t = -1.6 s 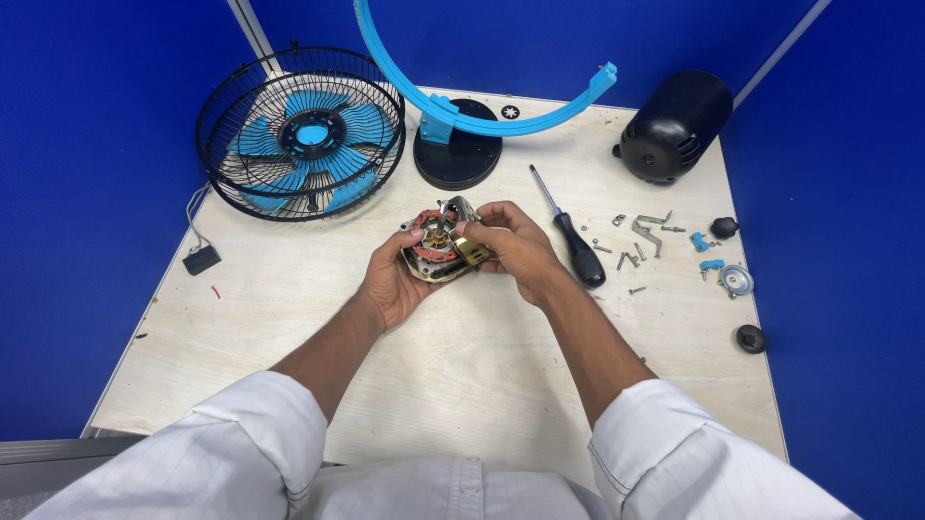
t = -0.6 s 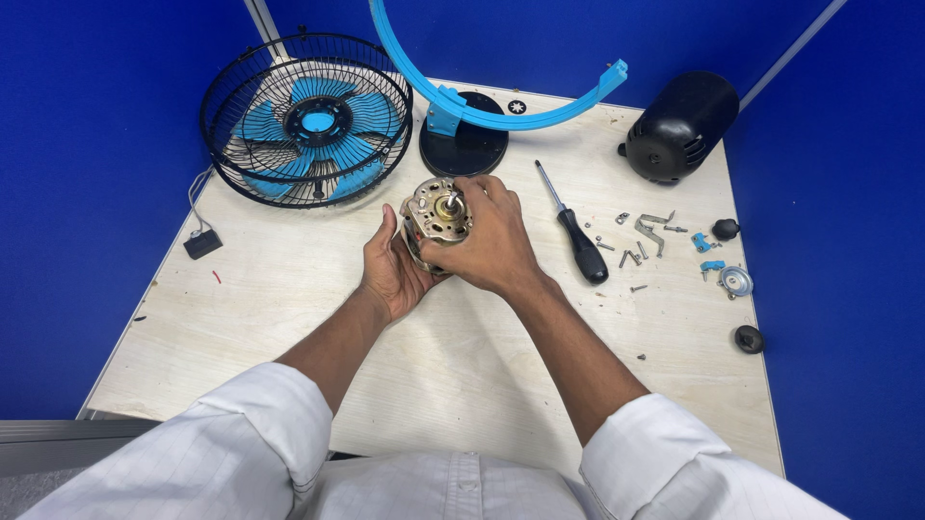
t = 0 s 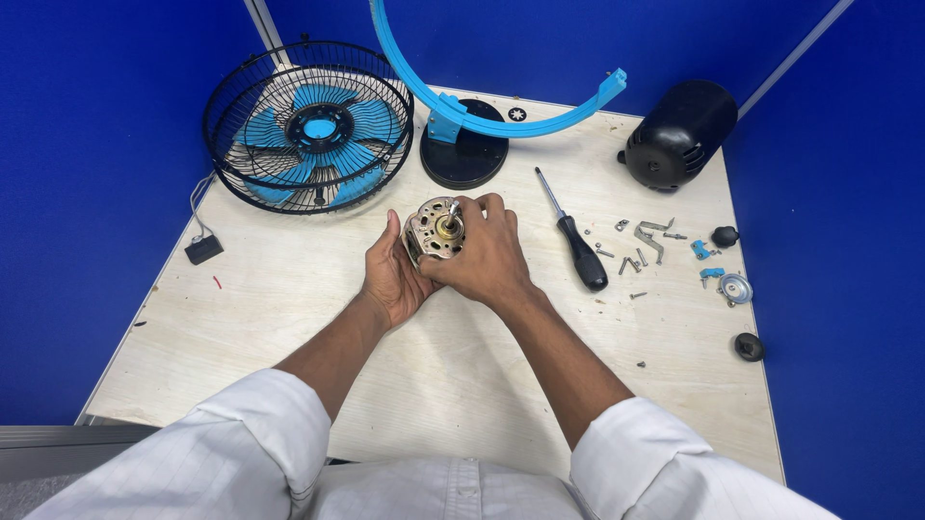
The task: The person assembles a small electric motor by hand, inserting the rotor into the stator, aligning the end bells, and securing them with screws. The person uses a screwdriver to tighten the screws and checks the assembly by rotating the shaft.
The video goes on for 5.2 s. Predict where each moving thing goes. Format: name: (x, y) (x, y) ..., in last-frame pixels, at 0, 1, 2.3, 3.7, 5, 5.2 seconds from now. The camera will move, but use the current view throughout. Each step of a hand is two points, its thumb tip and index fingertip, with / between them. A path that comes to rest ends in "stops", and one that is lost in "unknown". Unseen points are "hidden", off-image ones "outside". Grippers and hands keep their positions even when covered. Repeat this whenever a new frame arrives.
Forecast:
motor stator with red windings and rear housing: (428, 251) (434, 252) (432, 213) (429, 205) (435, 204) (428, 213)
brass end bell with rotor shaft: (439, 230) (443, 228) (462, 225) (459, 217) (463, 216) (461, 225)
left hand: (387, 209)/(442, 215) (413, 214)/(443, 218) (472, 243)/(424, 189) (468, 236)/(423, 180) (476, 235)/(429, 183) (470, 227)/(418, 192)
right hand: (431, 272)/(467, 208) (428, 273)/(463, 215) (502, 246)/(493, 247) (501, 247)/(493, 244) (509, 242)/(500, 243) (506, 228)/(494, 230)

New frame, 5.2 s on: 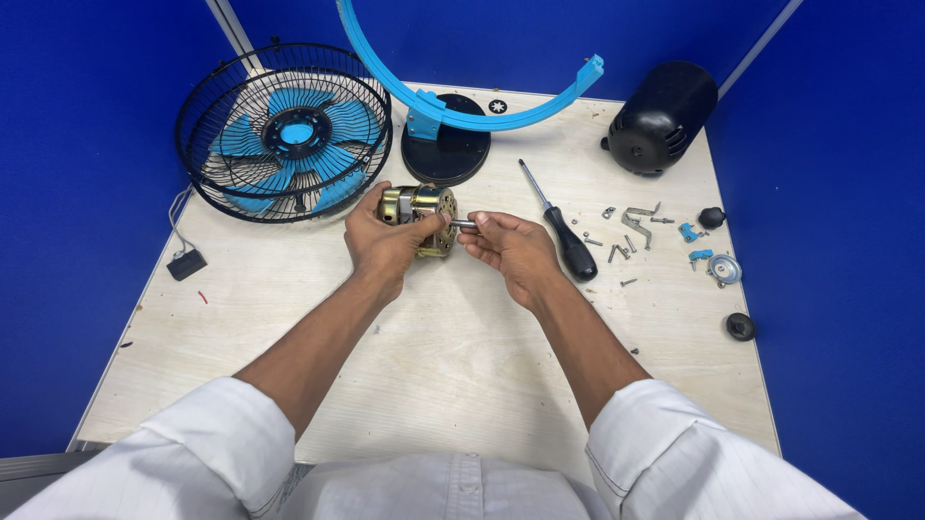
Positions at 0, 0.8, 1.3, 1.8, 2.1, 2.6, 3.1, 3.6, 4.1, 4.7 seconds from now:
motor stator with red windings and rear housing: (400, 209) (400, 217) (403, 213) (402, 205) (402, 204) (411, 215) (414, 221) (429, 212) (427, 197) (453, 204)
brass end bell with rotor shaft: (435, 220) (431, 225) (431, 223) (433, 217) (433, 215) (442, 224) (442, 233) (455, 222) (454, 204) (475, 216)
left hand: (443, 221)/(389, 190) (448, 238)/(412, 193) (442, 251)/(409, 190) (442, 242)/(406, 180) (443, 241)/(408, 178) (456, 253)/(400, 188) (468, 265)/(400, 216) (473, 259)/(407, 202) (468, 238)/(404, 173) (484, 255)/(438, 189)
right hand: (480, 218)/(469, 222) (471, 221)/(454, 220) (467, 239)/(455, 242) (466, 233)/(453, 233) (472, 230)/(458, 234) (475, 235)/(460, 240) (470, 246)/(458, 243) (473, 240)/(464, 233) (605, 213)/(595, 206) (585, 226)/(583, 221)

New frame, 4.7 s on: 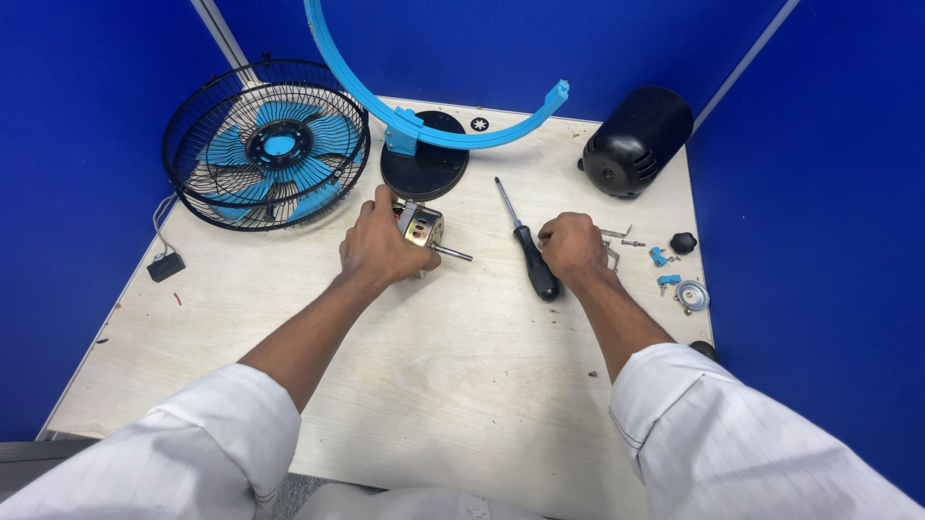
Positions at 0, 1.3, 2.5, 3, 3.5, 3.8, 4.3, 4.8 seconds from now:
long metal screw: hidden (552, 253) (411, 202) (413, 206) (414, 209) (412, 205) (404, 203) (402, 203)
left hand: (432, 269)/(392, 203) (429, 266)/(381, 196) (420, 267)/(397, 195) (412, 273)/(405, 201) (400, 274)/(404, 198) (407, 273)/(401, 198) (416, 273)/(392, 198) (418, 272)/(390, 200)
right hand: (540, 244)/(540, 239) (557, 257)/(555, 251) (423, 212)/(423, 204) (431, 215)/(425, 211) (426, 212)/(425, 213) (416, 209)/(421, 210) (417, 205)/(421, 207) (459, 269)/(454, 264)

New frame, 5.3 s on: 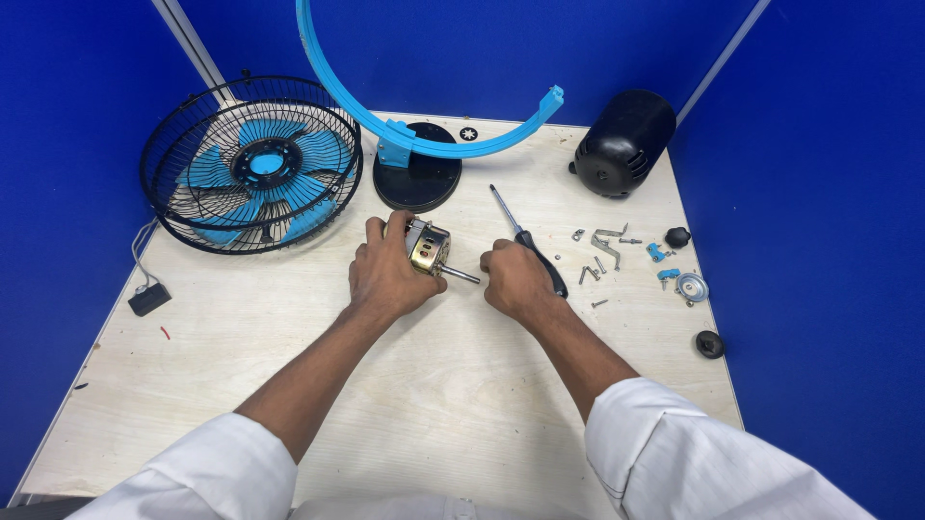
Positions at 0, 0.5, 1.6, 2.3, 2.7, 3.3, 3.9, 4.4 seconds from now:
small metal nut: hidden (451, 221) (429, 215) stops
left hand: (440, 292)/(407, 219) (424, 298)/(419, 221) (411, 288)/(443, 245) (415, 289)/(444, 247) (416, 292)/(443, 249) (412, 291)/(443, 249) (414, 298)/(442, 248) (414, 299)/(442, 248)
right hand: (502, 281)/(488, 270) (454, 224)/(445, 220) (434, 214)/(427, 211) (431, 211)/(428, 209) (432, 211)/(433, 196) (431, 216)/(441, 213) (430, 213)/(439, 214) (432, 208)/(434, 211)

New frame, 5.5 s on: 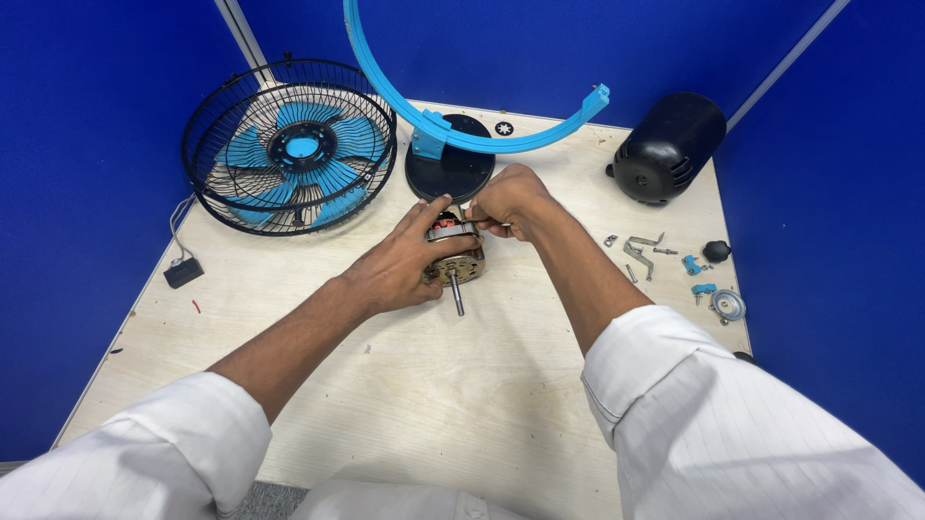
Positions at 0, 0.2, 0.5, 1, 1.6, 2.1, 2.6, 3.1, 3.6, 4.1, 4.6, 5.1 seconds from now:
motor stator with red windings and rear housing: (449, 230) (449, 230) (449, 230) (449, 230) (450, 230) (449, 230) (445, 229) (444, 232) (438, 225) (435, 225) (429, 223) (416, 216)
brass end bell with rotor shaft: (455, 261) (455, 262) (455, 262) (455, 262) (456, 262) (455, 262) (459, 257) (464, 251) (459, 244) (452, 246) (446, 244) (436, 239)
black-handled screwdriver: hidden hidden hidden hidden hidden hidden hidden (566, 257) (573, 256) (549, 289) (547, 284) (539, 262)
long metal screw: hidden hidden hidden hidden hidden hidden hidden (467, 220) (461, 213) (458, 215) (452, 212) (437, 206)
left hand: (440, 297)/(475, 249) (439, 297)/(475, 249) (440, 299)/(474, 247) (439, 302)/(477, 247) (440, 305)/(473, 250) (440, 304)/(475, 250) (442, 290)/(471, 240) (472, 272)/(452, 213) (470, 260)/(445, 207) (462, 261)/(439, 206) (455, 259)/(435, 205) (446, 248)/(418, 197)
right hand: (467, 207)/(471, 213) (468, 207)/(472, 211) (465, 209)/(471, 211) (464, 211)/(470, 216) (472, 213)/(471, 213) (478, 192)/(477, 201) (490, 214)/(484, 214) (564, 305)/(580, 273) (607, 288)/(594, 273) (585, 321)/(573, 301) (558, 312)/(555, 281) (559, 265)/(538, 262)

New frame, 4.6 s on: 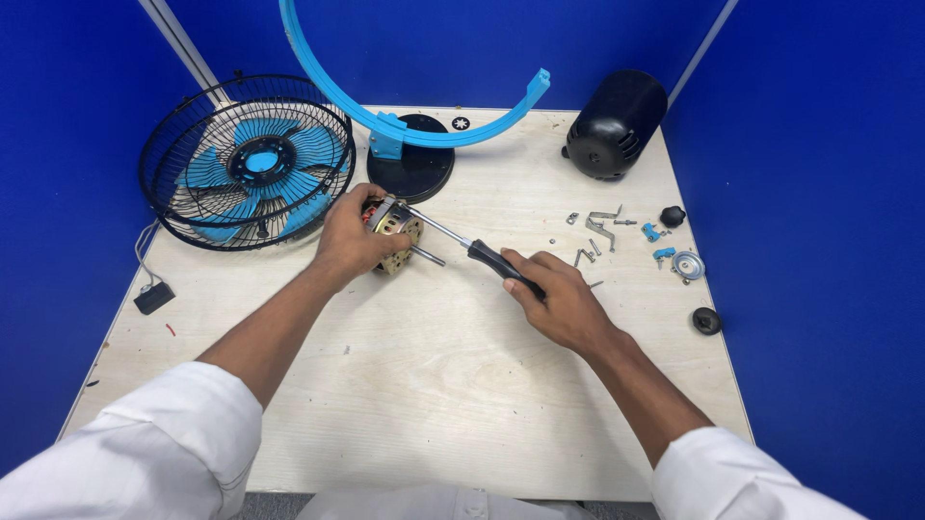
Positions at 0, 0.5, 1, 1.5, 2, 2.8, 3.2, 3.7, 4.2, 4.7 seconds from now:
motor stator with red windings and rear housing: (379, 217) (366, 213) stops
black-handled screwdriver: (491, 259) (483, 241) (483, 229) (483, 224) stops
long metal screw: (400, 204) (385, 200) stops
left hand: (408, 248)/(383, 199) (399, 239)/(367, 194) (399, 236)/(367, 189) (400, 236)/(366, 192) stops
right hand: (507, 285)/(504, 256) (506, 240)/(489, 241) (511, 226)/(501, 234) (506, 233)/(503, 222) (501, 249)/(510, 222) (510, 207)/(506, 222) (505, 231)/(507, 213) (502, 223)/(504, 219) (500, 210)/(502, 220) (510, 200)/(504, 231)

